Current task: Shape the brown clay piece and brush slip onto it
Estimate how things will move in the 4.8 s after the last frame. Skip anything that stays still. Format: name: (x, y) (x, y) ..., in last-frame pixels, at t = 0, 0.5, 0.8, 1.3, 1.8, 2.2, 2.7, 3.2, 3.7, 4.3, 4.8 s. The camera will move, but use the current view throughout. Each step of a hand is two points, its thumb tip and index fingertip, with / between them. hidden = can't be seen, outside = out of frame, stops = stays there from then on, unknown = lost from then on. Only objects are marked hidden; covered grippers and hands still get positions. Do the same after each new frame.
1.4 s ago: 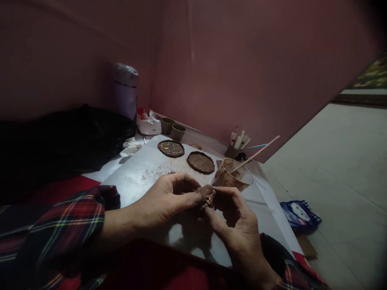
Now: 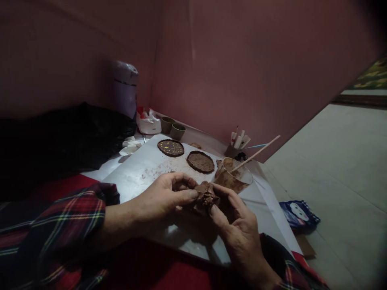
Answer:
large brown clay lump: (204, 198) (202, 201) (200, 200) (204, 199) (206, 205) (205, 208) (209, 202) (208, 201) stops
left hand: (205, 192)/(202, 190) (204, 187)/(204, 189) (203, 190)/(205, 191) (205, 190)/(213, 192) (211, 206)/(215, 197) (211, 206)/(211, 200) (214, 200)/(214, 193) (212, 203)/(212, 193) (210, 198)/(218, 190) (212, 201)/(211, 196) (209, 203)/(213, 199)
right hand: (210, 204)/(210, 187) (206, 209)/(207, 187) (205, 209)/(204, 187) (217, 199)/(207, 188) (213, 200)/(206, 195) (209, 203)/(206, 200) (220, 199)/(215, 195) (215, 203)/(211, 194) (214, 200)/(211, 190) (210, 204)/(208, 194) (208, 208)/(209, 196)

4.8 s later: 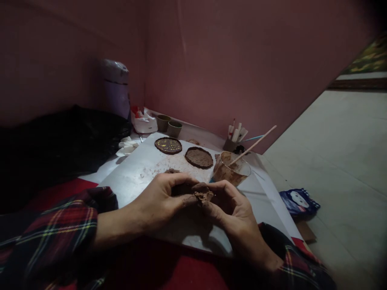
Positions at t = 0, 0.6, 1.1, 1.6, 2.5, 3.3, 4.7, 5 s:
left hand: (204, 197)/(208, 193) (204, 196)/(204, 197) (204, 194)/(205, 194) (206, 203)/(203, 193) (204, 196)/(207, 191) (198, 196)/(206, 198) (209, 201)/(208, 196) (204, 203)/(202, 202)
right hand: (203, 203)/(204, 191) (200, 207)/(203, 197) (200, 202)/(200, 192) (205, 199)/(201, 191) (203, 201)/(202, 193) (201, 197)/(202, 192) (214, 193)/(211, 188) (210, 192)/(208, 193)

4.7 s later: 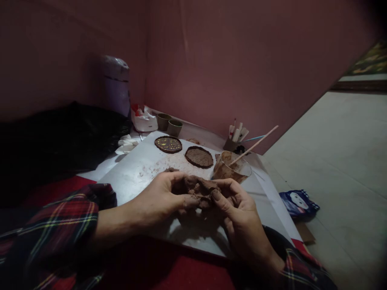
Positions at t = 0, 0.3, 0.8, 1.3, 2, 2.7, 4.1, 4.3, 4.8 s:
large brown clay lump: (201, 193) (200, 194) (202, 196) (203, 199) (196, 192) (197, 197) (204, 194) (206, 195) (206, 199)
left hand: (209, 198)/(208, 194) (203, 200)/(202, 199) (196, 170)/(207, 196) (207, 195)/(205, 189) (203, 198)/(204, 197) (206, 215)/(208, 177) (205, 190)/(210, 172) (209, 189)/(218, 180) (210, 197)/(213, 193)
right hand: (214, 190)/(211, 186) (210, 189)/(207, 191) (215, 189)/(212, 191) (210, 196)/(210, 194) (210, 190)/(201, 188) (210, 187)/(205, 189) (205, 203)/(211, 182) (201, 211)/(212, 177) (203, 211)/(213, 188)

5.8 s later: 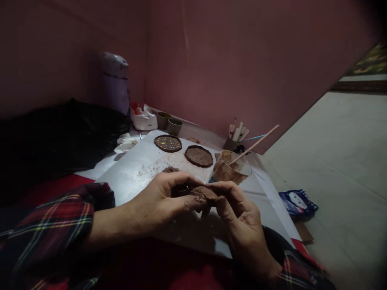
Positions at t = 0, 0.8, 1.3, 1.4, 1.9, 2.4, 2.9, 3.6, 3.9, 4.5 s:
left hand: (210, 199)/(211, 199) (201, 199)/(204, 199) (204, 193)/(207, 199) (207, 197)/(208, 200) (203, 203)/(203, 203) (200, 202)/(205, 203) (204, 189)/(209, 202) (202, 199)/(210, 203) (207, 207)/(213, 199) (203, 201)/(210, 200)
right hand: (216, 197)/(208, 189) (205, 205)/(203, 196) (206, 200)/(205, 193) (207, 199)/(205, 193) (206, 204)/(203, 195) stops

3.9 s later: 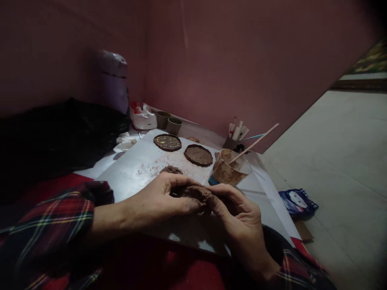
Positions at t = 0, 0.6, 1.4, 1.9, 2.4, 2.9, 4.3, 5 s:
large brown clay lump: (198, 197) (198, 198) (196, 191) (191, 195) (198, 195) (194, 192) (195, 197) (194, 186)
left hand: (206, 204)/(212, 196) (202, 198)/(209, 198) (202, 198)/(211, 185) (203, 202)/(207, 192) (205, 200)/(211, 185) (202, 194)/(202, 190) (204, 204)/(210, 193) (202, 186)/(203, 173)
right hand: (206, 197)/(203, 193) (205, 199)/(202, 194) (206, 200)/(206, 184) (206, 206)/(198, 186) (211, 203)/(207, 188) (207, 202)/(204, 199) (209, 206)/(205, 202) (207, 203)/(206, 188)

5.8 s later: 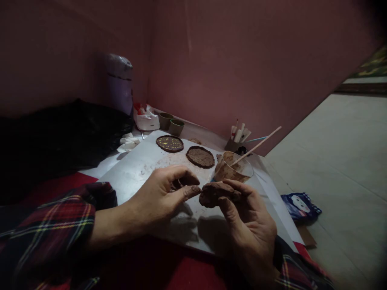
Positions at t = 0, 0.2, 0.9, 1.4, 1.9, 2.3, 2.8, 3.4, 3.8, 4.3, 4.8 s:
large brown clay lump: (215, 195) (217, 200) (225, 202) (206, 208) (205, 206) (203, 203) (204, 204) (201, 200) (206, 213) (204, 212) (203, 208)
left hand: (200, 187)/(202, 188) (194, 189)/(196, 195) (199, 195)/(201, 202) (188, 191)/(197, 201) (203, 186)/(205, 207) (201, 189)/(197, 208) (202, 195)/(205, 199) (205, 201)/(192, 213) (214, 202)/(203, 212) (216, 201)/(206, 208) (200, 194)/(205, 201)
right hand: (221, 197)/(226, 184) (221, 204)/(229, 185) (234, 200)/(234, 184) (210, 196)/(208, 188) (212, 196)/(207, 182) (199, 209)/(209, 178) (206, 204)/(206, 184) (207, 201)/(202, 210) (211, 207)/(207, 210) (214, 206)/(210, 211) (212, 202)/(208, 200)

